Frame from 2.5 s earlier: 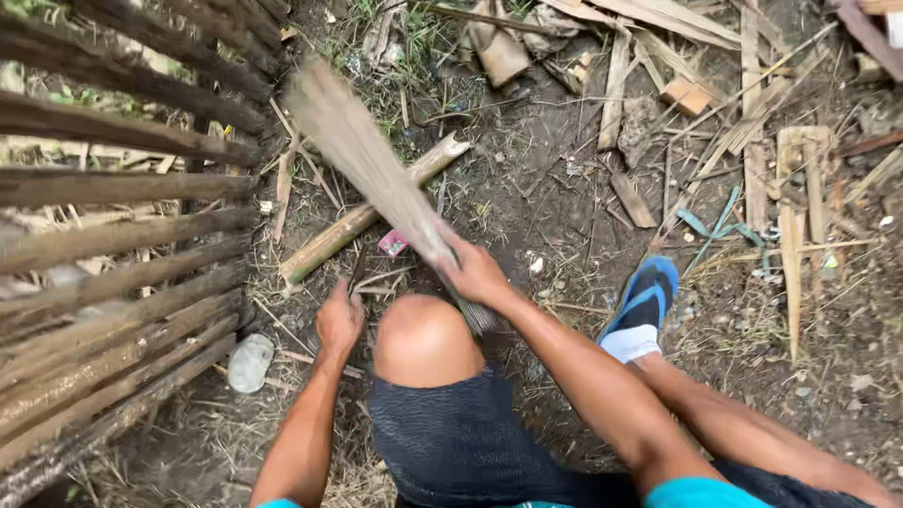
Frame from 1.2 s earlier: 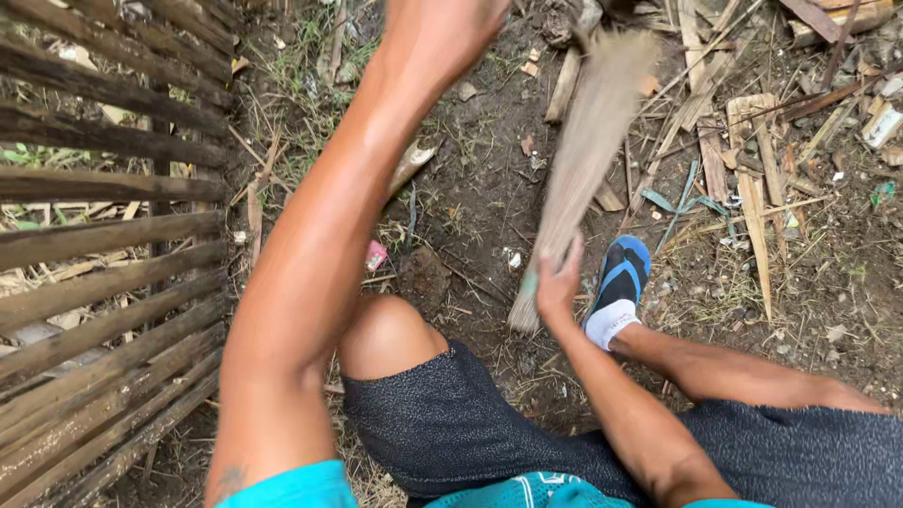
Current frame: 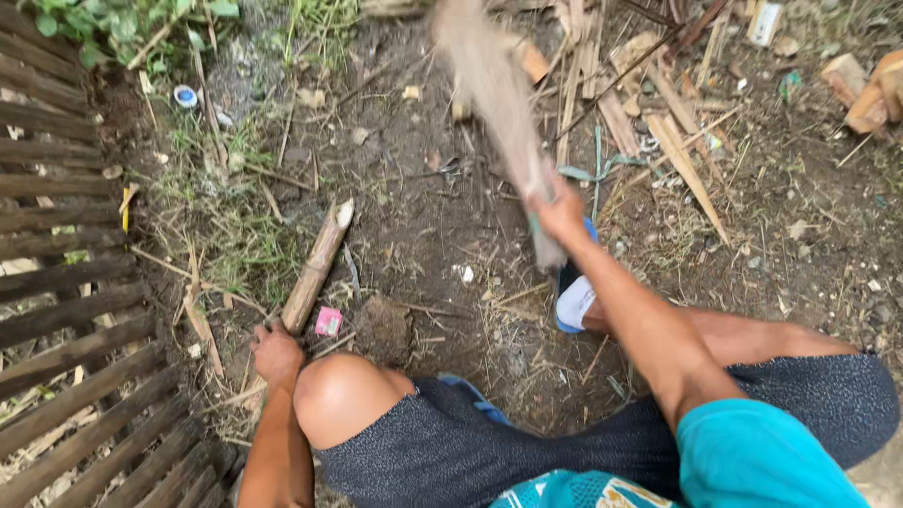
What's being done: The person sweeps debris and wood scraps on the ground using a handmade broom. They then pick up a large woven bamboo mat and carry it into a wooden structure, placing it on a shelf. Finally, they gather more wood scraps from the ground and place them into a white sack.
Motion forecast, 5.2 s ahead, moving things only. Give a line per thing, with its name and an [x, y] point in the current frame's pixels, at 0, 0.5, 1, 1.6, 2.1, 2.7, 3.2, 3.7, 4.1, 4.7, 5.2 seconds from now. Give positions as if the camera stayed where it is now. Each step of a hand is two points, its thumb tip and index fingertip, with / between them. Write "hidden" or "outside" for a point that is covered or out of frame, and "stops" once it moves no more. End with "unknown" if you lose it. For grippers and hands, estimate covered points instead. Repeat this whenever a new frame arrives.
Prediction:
handmade stick broom: [501, 120] [471, 177] [661, 119] [679, 135] [782, 135] outside hidden hidden hidden hidden hidden
left hand: [291, 332]/[279, 321] [295, 333]/[278, 322] [292, 325]/[256, 306] [317, 328]/[294, 301] [402, 372]/[371, 344] outside unknown
right hand: [528, 184]/[549, 152] [566, 225]/[561, 184] [697, 214]/[707, 175] [747, 237]/[747, 204] [846, 228]/[868, 184] outside unknown

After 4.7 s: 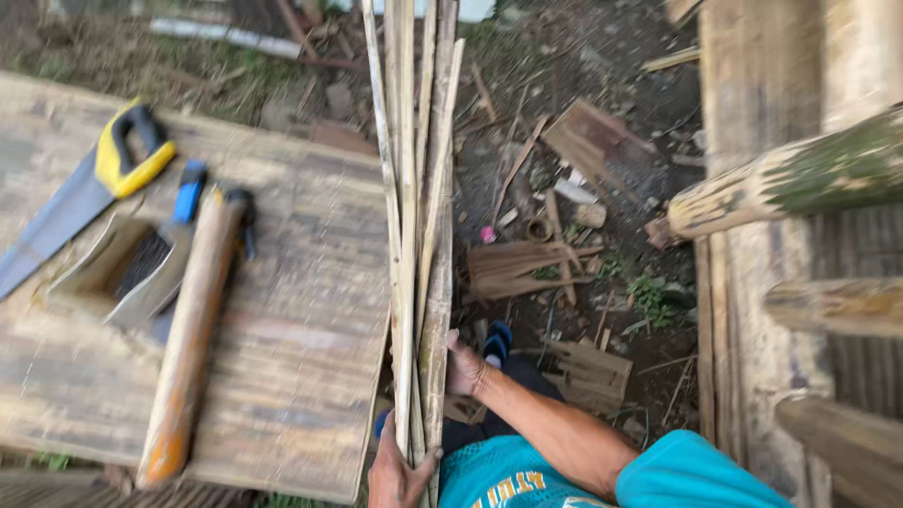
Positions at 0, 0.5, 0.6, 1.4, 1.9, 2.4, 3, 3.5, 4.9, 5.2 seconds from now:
bundle of long bamboo slats: [419, 226] [486, 136] [484, 105] outside outside outside outside outside stops
crumpled clear plastic: hidden hidden hidden outside outside outside outside outside [750, 35] [750, 35]
left hand: [436, 451]/[391, 403] [475, 274]/[439, 235] [472, 226]/[440, 189] outside outside outside outside outside outside [606, 13]/[608, 25]
right hand: [455, 332]/[402, 338] [520, 165]/[456, 176] [515, 126]/[457, 140] outside outside outside outside outside [475, 11]/[463, 27] [489, 26]/[483, 32]

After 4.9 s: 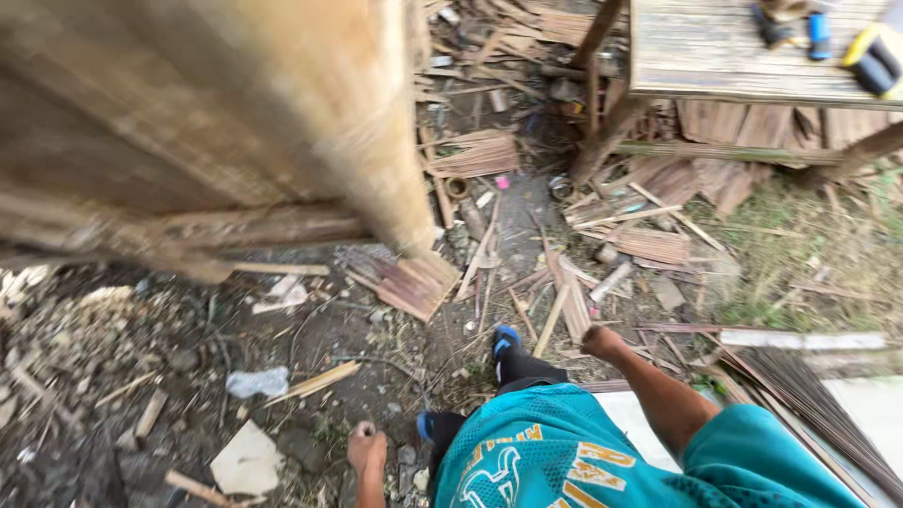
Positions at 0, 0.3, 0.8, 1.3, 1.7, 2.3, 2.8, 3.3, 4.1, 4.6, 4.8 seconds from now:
thick bamboo tube with orange end: hidden hidden hidden outside outside [823, 106] [573, 383] hidden hidden hidden hidden
yellow pencil: hidden hidden hidden [772, 50] [772, 50] [772, 50] [772, 50] [772, 50] [772, 50] [797, 19] [781, 23]
small black tool: hidden hidden [776, 46] [776, 46] [776, 46] [776, 46] [776, 46] [776, 46] [729, 45] outside outside
left hand: [381, 424]/[375, 424] [435, 349]/[430, 340] [474, 283]/[472, 276] [639, 127]/[627, 125] [778, 29]/[723, 43] [661, 174]/[673, 153] [644, 268]/[641, 275] [725, 134]/[719, 139] [720, 72]/[684, 63] outside [779, 5]/outside
right hand: [569, 345]/[575, 334] [561, 305]/[563, 308] [636, 397]/[632, 405] [682, 303]/[676, 307] [698, 235]/[692, 239] [723, 138]/[750, 170] [617, 383]/[609, 375] [655, 350]/[650, 356] [753, 86]/[749, 79] [783, 48]/[778, 53] [802, 45]/[799, 51]

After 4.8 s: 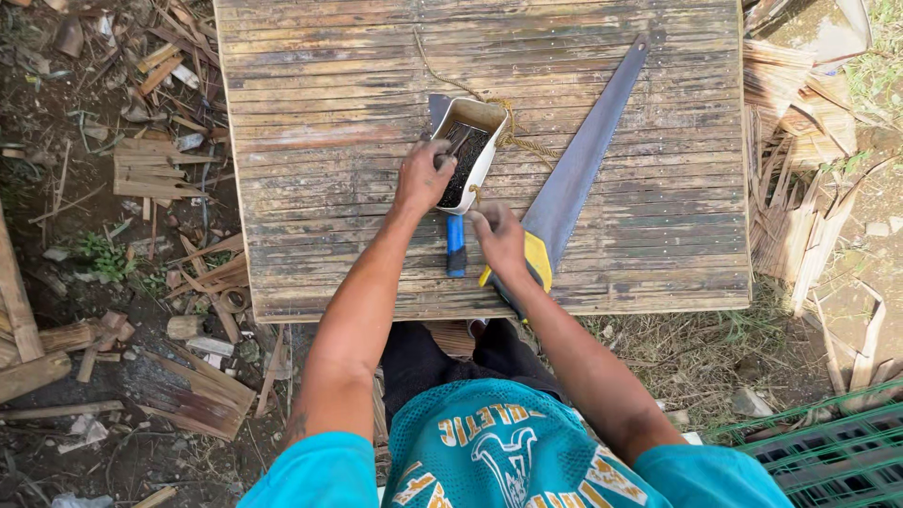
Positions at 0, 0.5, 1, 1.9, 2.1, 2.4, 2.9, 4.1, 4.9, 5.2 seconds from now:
white plastic nail container with cord: [464, 152] [464, 152] [416, 180] [258, 454] outside outside outside hidden outside outside
hand saw with yellow handle: [567, 190] [570, 188] [573, 180] [560, 171] [532, 188] [440, 230] [155, 338] outside outside outside
blue-handled machete: [456, 237] [456, 237] [448, 232] [462, 211] [477, 205] [394, 291] [181, 411] hidden outside outside
yellow pencil: [452, 189] [426, 190] [402, 191] [287, 460] outside outside outside hidden hidden hidden
left hand: [450, 162]/[443, 143] [463, 161]/[466, 134] [383, 202]/[379, 209] [280, 476]/[288, 476] outside outside outside outside outside [311, 497]/[300, 487]
right hand: [475, 217]/[481, 215] [502, 266]/[503, 260] [450, 247]/[471, 222] [472, 237]/[513, 202] [458, 234]/[498, 196] [399, 315]/[414, 269] [269, 390]/[239, 363] outside [421, 405]/[427, 400] [434, 383]/[449, 373]

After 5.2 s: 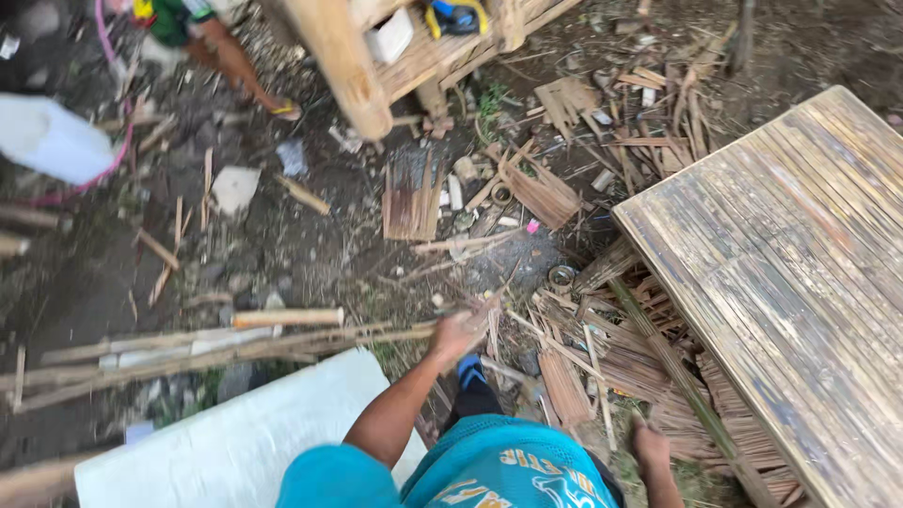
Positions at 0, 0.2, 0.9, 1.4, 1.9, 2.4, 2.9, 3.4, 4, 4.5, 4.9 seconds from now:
yellow and black tape measure: hidden hidden [274, 164] [323, 257] [414, 171] [432, 54] [428, 37] hidden hidden hidden hidden
bamboo slat table: [790, 282] [790, 282] [790, 282] [790, 282] [790, 282] [790, 282] [790, 282] [790, 282] [790, 282] [746, 279] [763, 315]
left hand: [476, 331]/[479, 317] [629, 417]/[640, 401] [352, 259]/[361, 253] [324, 253]/[331, 258] [406, 184]/[397, 182] [420, 209]/[419, 213] [445, 279]/[445, 278] [554, 352]/[549, 346] outside [814, 498]/[770, 497] [820, 498]/[764, 485]
right hand: [630, 398]/[632, 410] [658, 379]/[633, 376] [613, 373]/[599, 377] [503, 267]/[497, 273] [414, 159]/[415, 152] [437, 61]/[445, 45] [598, 380]/[594, 384] outside outside outside outside

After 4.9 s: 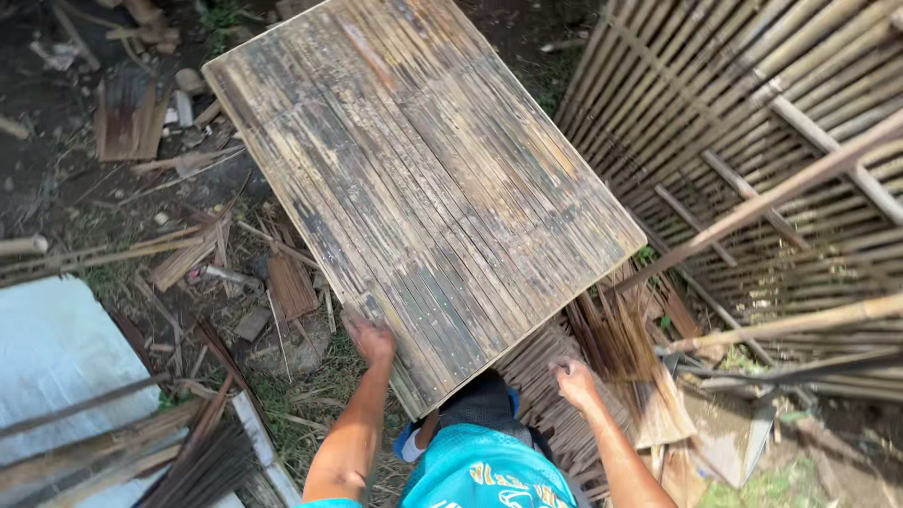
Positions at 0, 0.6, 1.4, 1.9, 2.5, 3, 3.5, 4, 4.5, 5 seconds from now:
bamboo slat table: [423, 190] [432, 194] [416, 202] [415, 195] [407, 143] [376, 79] [374, 45] [357, 19] outside outside
left hand: [361, 301]/[334, 304] [357, 311]/[318, 308] [305, 240]/[301, 284] [313, 265]/[288, 301] [291, 225]/[290, 245] [239, 140]/[233, 153] outside/[219, 26] [234, 93]/[241, 129] [327, 158]/[328, 134] [325, 178]/[320, 148]
right hand: [549, 363]/[547, 360] [522, 249]/[520, 248] [522, 119]/[528, 136] [557, 127]/[560, 149] [614, 75]/[590, 97] outside/[615, 4] outside outside outside outside

